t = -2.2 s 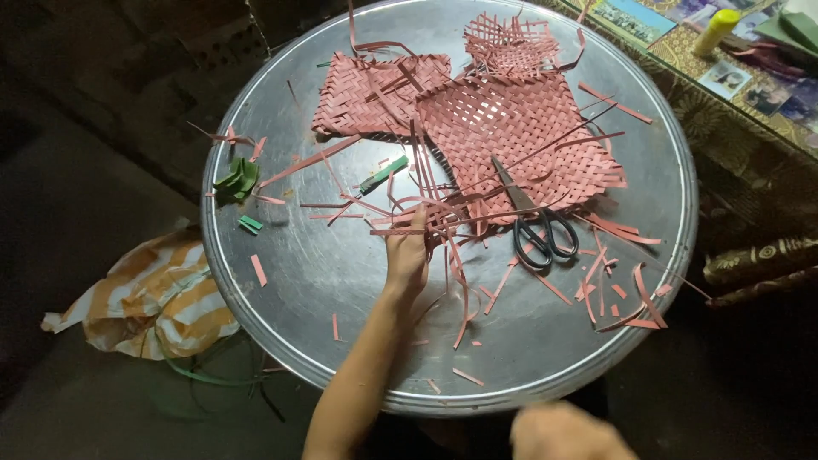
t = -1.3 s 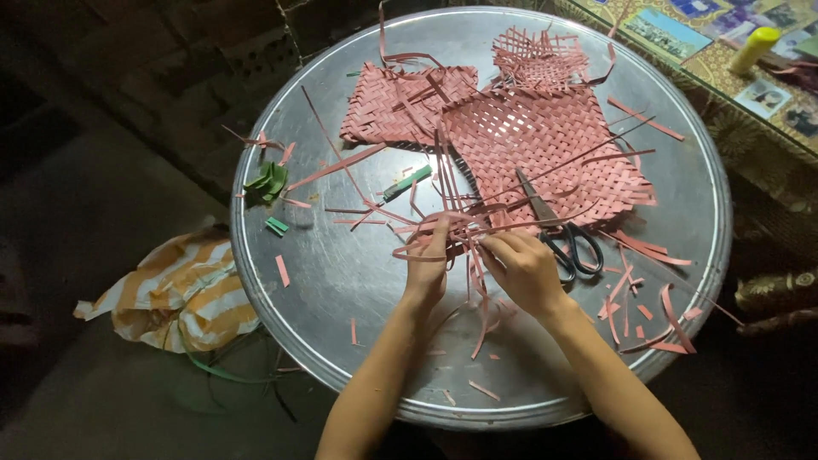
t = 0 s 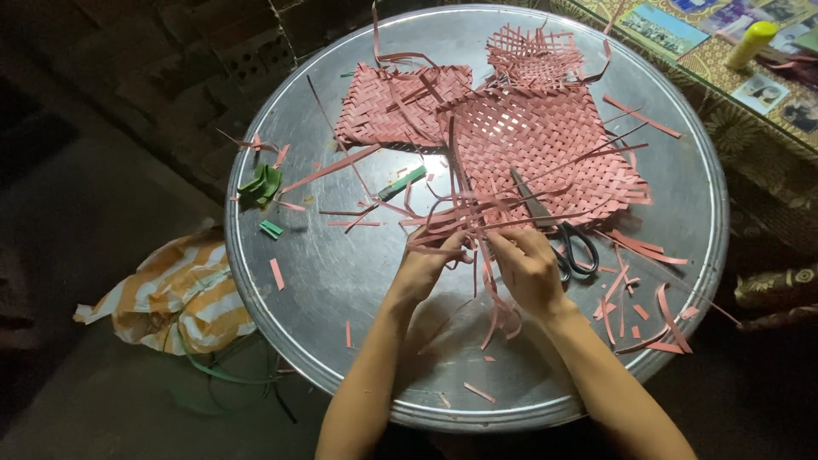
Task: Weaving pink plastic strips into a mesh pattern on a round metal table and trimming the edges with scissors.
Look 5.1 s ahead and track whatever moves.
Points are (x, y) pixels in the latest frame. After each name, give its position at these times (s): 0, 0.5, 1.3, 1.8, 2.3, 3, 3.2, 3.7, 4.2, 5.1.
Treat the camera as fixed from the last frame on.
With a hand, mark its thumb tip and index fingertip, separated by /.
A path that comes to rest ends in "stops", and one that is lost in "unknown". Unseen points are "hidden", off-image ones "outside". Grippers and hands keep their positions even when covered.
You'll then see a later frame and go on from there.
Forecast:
left hand: (469, 233)/(470, 229) (473, 234)/(472, 224) (466, 237)/(468, 214) (469, 232)/(474, 219) (461, 228)/(466, 212) (460, 226)/(467, 223) (463, 226)/(470, 224) (458, 223)/(467, 223) (455, 223)/(464, 224) (458, 221)/(464, 215)
right hand: (494, 242)/(487, 237) (487, 242)/(484, 235) (490, 227)/(475, 222) (482, 229)/(475, 221) (475, 232)/(467, 229) (477, 241)/(471, 235) (480, 243)/(471, 237) (488, 241)/(486, 235) (479, 236)/(478, 235) (487, 233)/(479, 225)

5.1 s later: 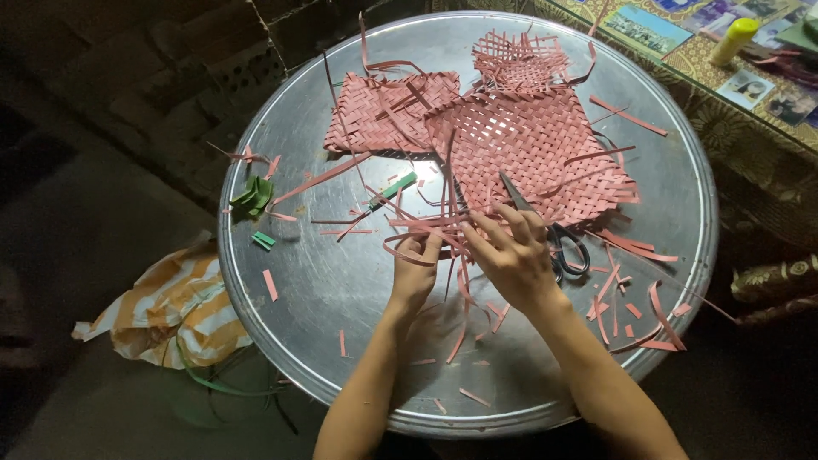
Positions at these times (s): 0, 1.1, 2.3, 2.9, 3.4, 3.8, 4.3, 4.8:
loose partly woven pink strip mesh: (450, 230) (457, 233) (456, 235) (452, 233) (410, 225) (421, 222) stops
left hand: (446, 226)/(452, 220) (457, 232)/(460, 223) (454, 234)/(454, 224) (464, 236)/(464, 231) (411, 215)/(414, 220) (419, 221)/(418, 210) (425, 223)/(418, 207) (437, 222)/(436, 216)
right hand: (475, 237)/(465, 230) (476, 252)/(460, 236) (476, 247)/(464, 243) (470, 248)/(458, 242) (469, 242)/(468, 225) (460, 247)/(459, 233) (456, 248)/(456, 229) (449, 251)/(448, 239)

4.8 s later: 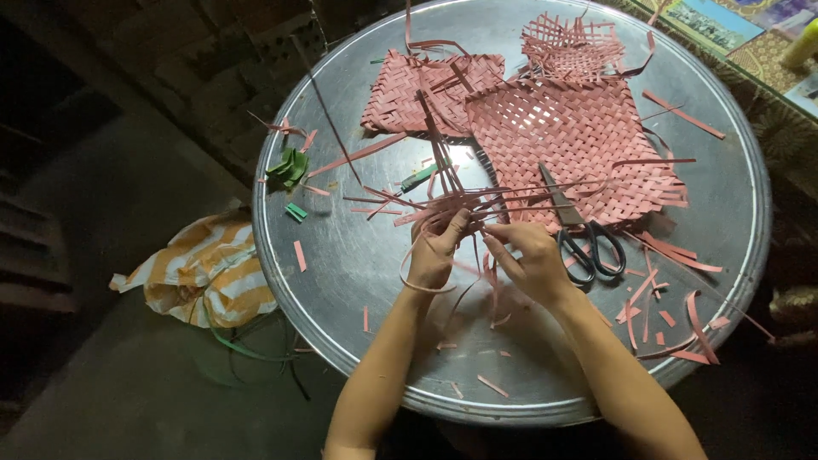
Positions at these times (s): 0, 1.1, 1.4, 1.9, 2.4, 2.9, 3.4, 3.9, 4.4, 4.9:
left hand: (476, 209)/(475, 202) (481, 209)/(481, 222) (476, 215)/(474, 205) (477, 218)/(475, 213) (473, 218)/(472, 207) (469, 220)/(470, 218) (469, 225)/(466, 197) (464, 221)/(466, 207) (465, 219)/(467, 204) (468, 213)/(469, 201)
right hand: (485, 239)/(485, 227) (500, 227)/(502, 212) (501, 230)/(497, 221) (502, 231)/(497, 225) (493, 233)/(491, 225) (496, 231)/(494, 223) (502, 225)/(498, 221) (506, 223)/(502, 217) (511, 224)/(505, 217) (515, 225)/(505, 215)

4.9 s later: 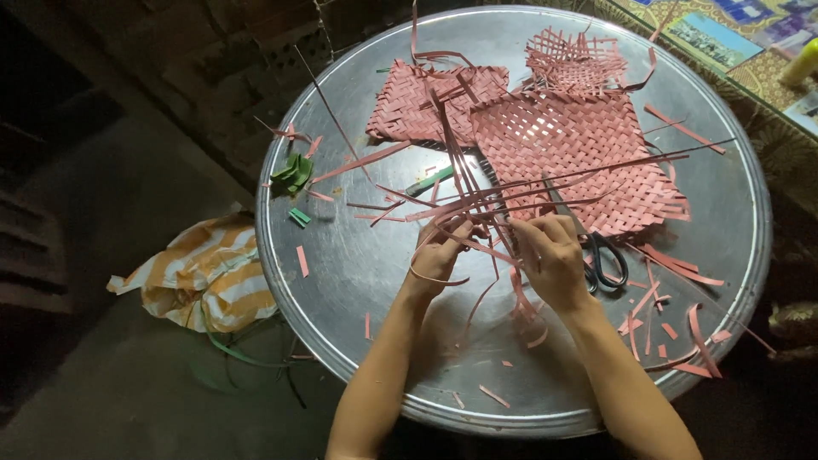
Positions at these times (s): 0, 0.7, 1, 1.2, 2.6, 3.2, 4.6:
loose partly woven pink strip mesh: (472, 212) (474, 210) (471, 209) (471, 209) (434, 202) (372, 200) (419, 198)
left hand: (473, 221)/(475, 210) (473, 223)/(476, 217) (470, 222)/(474, 214) (472, 224)/(474, 219) (444, 205)/(441, 195) (370, 197)/(370, 185) (422, 203)/(432, 202)
right hand: (520, 235)/(510, 224) (515, 237)/(508, 224) (507, 238)/(507, 228) (508, 239)/(507, 227) (513, 234)/(526, 209) (537, 223)/(542, 208) (664, 153)/(662, 138)

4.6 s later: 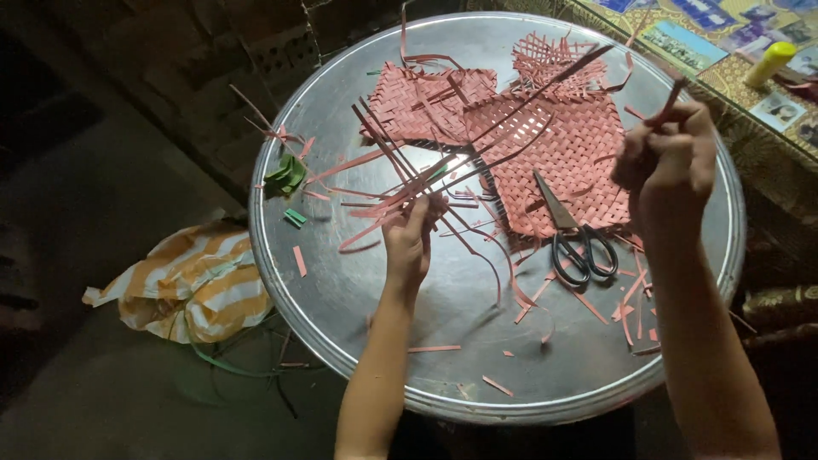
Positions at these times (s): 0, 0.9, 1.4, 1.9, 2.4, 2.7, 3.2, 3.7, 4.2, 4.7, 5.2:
loose partly woven pink strip mesh: (422, 192) (422, 196) (435, 198) (436, 198) (439, 199) (442, 199) (444, 200) (445, 200) (438, 199) stops
short pink plastic strip: (663, 115) (545, 190) (504, 172) (518, 183) (485, 191) (471, 193) (462, 202) (464, 199) (485, 186) (536, 180) (542, 177)
left hand: (425, 197)/(434, 195) (425, 197)/(426, 186) (440, 202)/(439, 193) (442, 201)/(442, 193) (444, 200)/(446, 195) (449, 203)/(448, 198) (449, 204)/(449, 203) (449, 204)/(452, 207) (441, 202)/(442, 196) stops
right hand: (656, 138)/(654, 125) (544, 159)/(537, 152) (506, 178)/(499, 175) (514, 177)/(508, 171) (487, 197)/(478, 193) (479, 202)/(470, 196) (463, 208)/(456, 199) (468, 212)/(462, 200) (491, 208)/(481, 197) (538, 184)/(540, 174) (542, 178)/(543, 171)

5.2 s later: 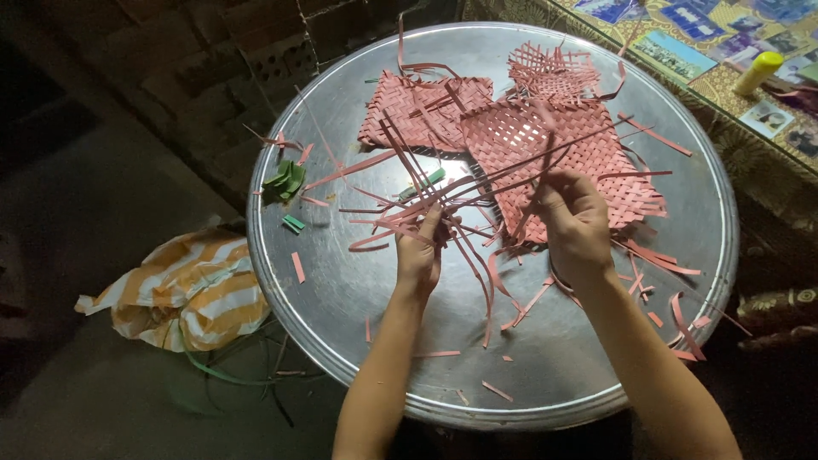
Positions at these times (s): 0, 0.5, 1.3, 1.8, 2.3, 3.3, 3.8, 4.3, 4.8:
loose partly woven pink strip mesh: (436, 203) (440, 204) (441, 215) (444, 221) (447, 222) (447, 223) (450, 223) (445, 221) (453, 223)
short pink plastic strip: (539, 183) (499, 214) (473, 210) (473, 214) (476, 215) (474, 215) (482, 211) (489, 204) (465, 211)
left hand: (439, 205)/(437, 198) (444, 209)/(445, 202) (439, 205)/(447, 205) (445, 206)/(450, 211) (447, 207)/(451, 210) (444, 213)/(453, 224) (448, 217)/(453, 219) (443, 214)/(447, 212) (452, 214)/(459, 214)
right hand: (540, 183)/(540, 177) (496, 203)/(493, 198) (481, 223)/(474, 215) (477, 222)/(468, 213) (474, 223)/(463, 209) (472, 225)/(464, 222) (484, 220)/(483, 215) (490, 209)/(486, 205) (459, 221)/(461, 212)

